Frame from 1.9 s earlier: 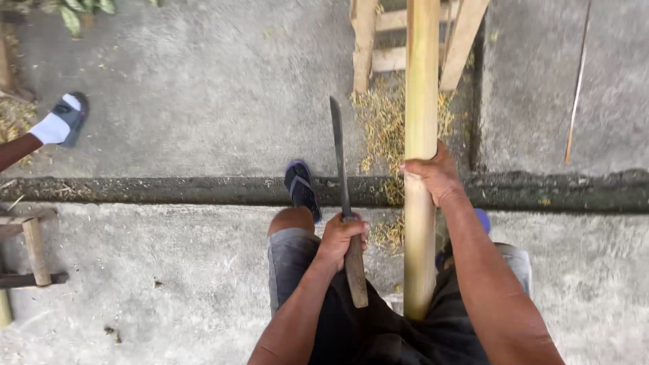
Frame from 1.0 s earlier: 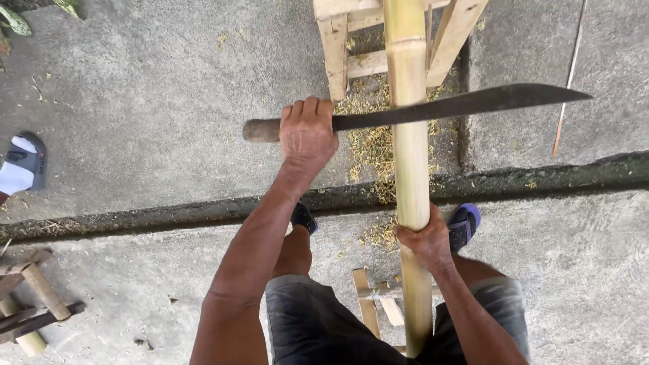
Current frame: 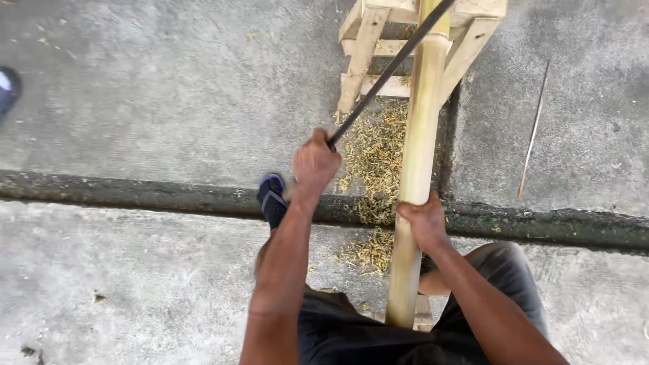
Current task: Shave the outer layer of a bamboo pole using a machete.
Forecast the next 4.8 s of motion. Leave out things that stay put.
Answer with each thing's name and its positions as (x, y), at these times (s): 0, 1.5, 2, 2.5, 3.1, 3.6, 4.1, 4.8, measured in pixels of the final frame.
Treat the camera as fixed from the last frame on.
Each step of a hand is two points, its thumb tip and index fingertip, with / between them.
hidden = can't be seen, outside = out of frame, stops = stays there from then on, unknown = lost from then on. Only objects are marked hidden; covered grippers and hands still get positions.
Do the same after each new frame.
machete with wooden handle: (375, 89) (328, 238) (326, 234) (330, 228) (333, 224) (334, 221) (331, 216) (331, 216)
long yellow bamboo pole: (419, 147) (433, 166) (436, 161) (434, 157) (429, 159) (423, 159) (425, 166) (417, 149)
left hand: (328, 148)/(325, 144) (347, 245)/(349, 243) (345, 237)/(348, 236) (346, 233)/(349, 229) (350, 227)/(354, 225) (351, 222)/(354, 222) (350, 220)/(351, 221) (349, 224)/(346, 223)
right hand: (398, 206)/(418, 192) (405, 231)/(426, 212) (407, 223)/(426, 210) (408, 220)/(427, 202) (403, 215)/(425, 197) (401, 250)/(416, 232) (400, 212)/(425, 200) (406, 60)/(446, 47)

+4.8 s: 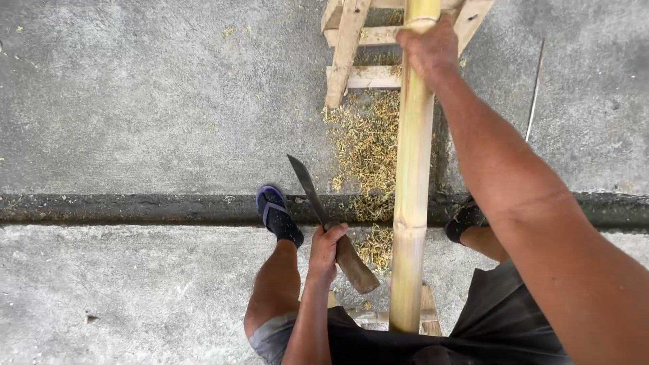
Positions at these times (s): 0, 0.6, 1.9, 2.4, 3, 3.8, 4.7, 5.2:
machete with wooden handle: (323, 218) (328, 217) (321, 223) (332, 219) (321, 219) (328, 189) (397, 224) (395, 216)
long yellow bamboo pole: (414, 142) (404, 155) (406, 156) (401, 144) (401, 159) (407, 194) (426, 182) (426, 182)
left hand: (343, 227)/(340, 224) (346, 226)/(345, 221) (339, 237)/(339, 234) (349, 232)/(343, 230) (343, 228)/(336, 221) (349, 230)/(345, 230) (358, 244)/(367, 225) (369, 236)/(363, 234)
right hand: (399, 43)/(444, 26) (391, 143)/(415, 136) (383, 240)/(381, 218) (370, 224)/(404, 204) (375, 247)/(400, 221) (383, 258)/(401, 240) (439, 193)/(433, 199) (426, 191)/(422, 196)

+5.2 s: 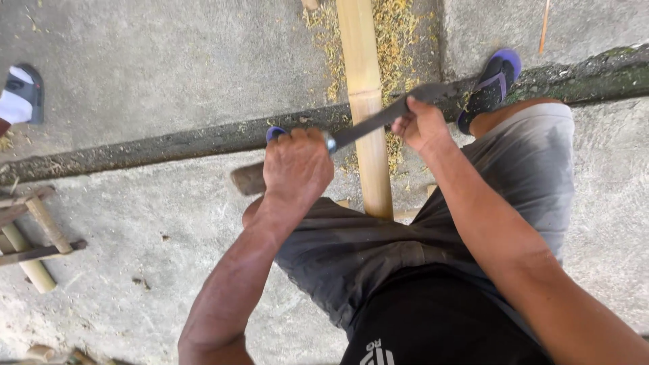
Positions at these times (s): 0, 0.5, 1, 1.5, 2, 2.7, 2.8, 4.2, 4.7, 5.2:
machete with wooden handle: (360, 130) (357, 123) (356, 126) (356, 117) (361, 117) (344, 117) (341, 112) (347, 141) (350, 132) (350, 137)
left hand: (314, 151)/(307, 151) (310, 146)/(305, 144) (313, 137)/(305, 130) (314, 134)/(310, 136) (321, 130)/(315, 130) (325, 194)/(312, 147) (328, 189)/(315, 133) (310, 191)/(324, 151) (326, 189)/(330, 158) (321, 190)/(329, 161)
right hand: (410, 98)/(405, 103) (405, 93)/(405, 97) (403, 97)/(403, 98) (403, 90)/(399, 93) (406, 90)/(401, 93) (387, 41)/(390, 26) (373, 35)/(374, 22) (380, 86)/(379, 76) (378, 86)/(374, 72) (381, 92)/(380, 82)

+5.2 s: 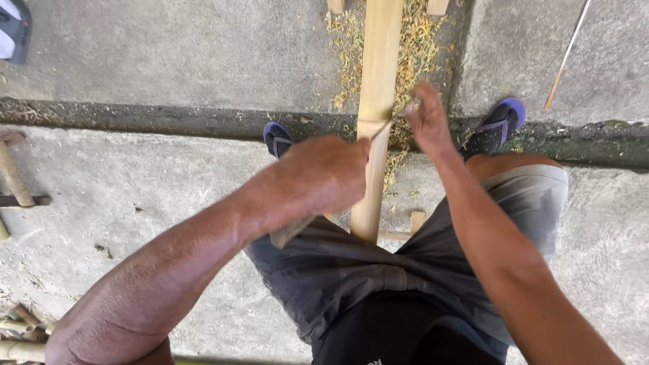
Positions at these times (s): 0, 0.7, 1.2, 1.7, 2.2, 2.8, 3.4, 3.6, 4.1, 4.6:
machete with wooden handle: (372, 138) (367, 145) (350, 110) (351, 118) (348, 118) (363, 85) (372, 94) (373, 94) (373, 87) (373, 84)
left hand: (347, 181)/(354, 155) (332, 178)/(347, 158) (295, 137)/(297, 119) (296, 134)/(306, 119) (286, 144)/(299, 119) (297, 99)/(296, 96) (317, 110)/(321, 105) (322, 109)/(327, 106) (323, 97)/(326, 96) (326, 108)/(334, 99)
right hand: (404, 102)/(404, 92) (407, 112)/(415, 95) (413, 97)/(423, 92) (419, 104)/(429, 97) (420, 111)/(440, 103) (441, 90)/(466, 74) (433, 88)/(464, 79) (435, 92)/(462, 77) (437, 97)/(468, 83) (419, 81)/(448, 69)

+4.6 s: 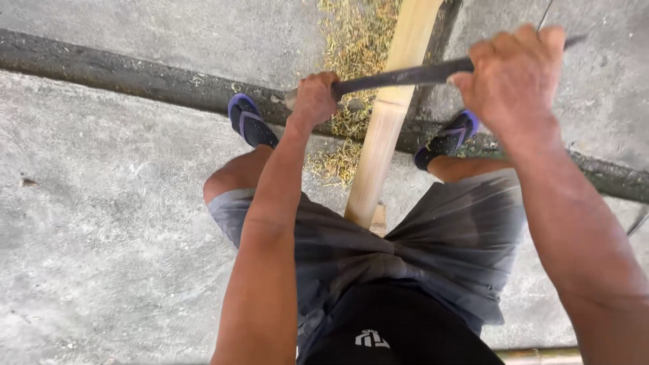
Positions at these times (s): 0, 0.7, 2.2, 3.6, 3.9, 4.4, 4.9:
machete with wooden handle: (396, 78) (396, 133) (394, 104) (373, 105) (367, 110) (379, 70) (297, 102)
left hand: (332, 96)/(341, 88) (330, 152)/(331, 132) (329, 124)/(324, 107) (316, 98)/(315, 91) (323, 89)/(325, 85) (360, 135)/(342, 121) (330, 160)/(324, 160)
right hand: (453, 81)/(483, 74) (465, 131)/(481, 126) (446, 119)/(474, 96) (441, 118)/(448, 97) (435, 118)/(440, 98) (376, 127)/(402, 106) (386, 118)/(375, 112)

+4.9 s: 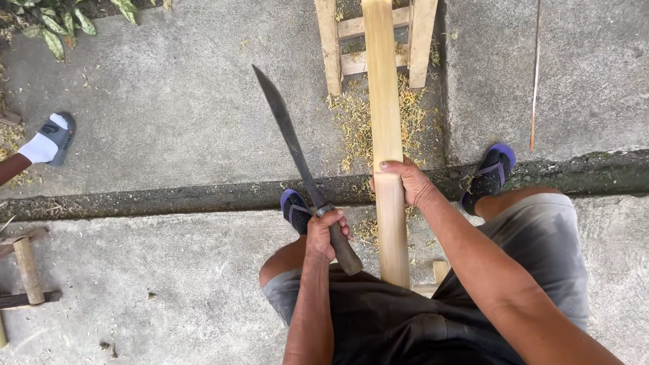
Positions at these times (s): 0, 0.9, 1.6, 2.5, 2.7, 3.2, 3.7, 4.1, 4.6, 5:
machete with wooden handle: (304, 170) (328, 158) (327, 155) (391, 169) (399, 196) (384, 201) (387, 197) (387, 186) (402, 173) (404, 161)
long yellow bamboo pole: (385, 127) (391, 125) (394, 128) (402, 151) (404, 140) stops
left hand: (341, 212)/(337, 213) (355, 198)/(352, 200) (352, 199)/(345, 201) (352, 221)/(339, 208) (343, 224)/(338, 209) (339, 216)/(340, 214) (343, 204)/(343, 198) (346, 196)/(344, 193) (344, 184)/(342, 180) (343, 182)/(341, 181)
right hand: (383, 165)/(376, 161) (372, 155)/(395, 139) (381, 156)/(408, 140) (389, 219)/(415, 197) (446, 183)/(432, 186) (452, 172)/(446, 175) (452, 170)/(444, 169) (457, 158)/(451, 162) (469, 139)/(460, 147) (473, 137)/(466, 144)

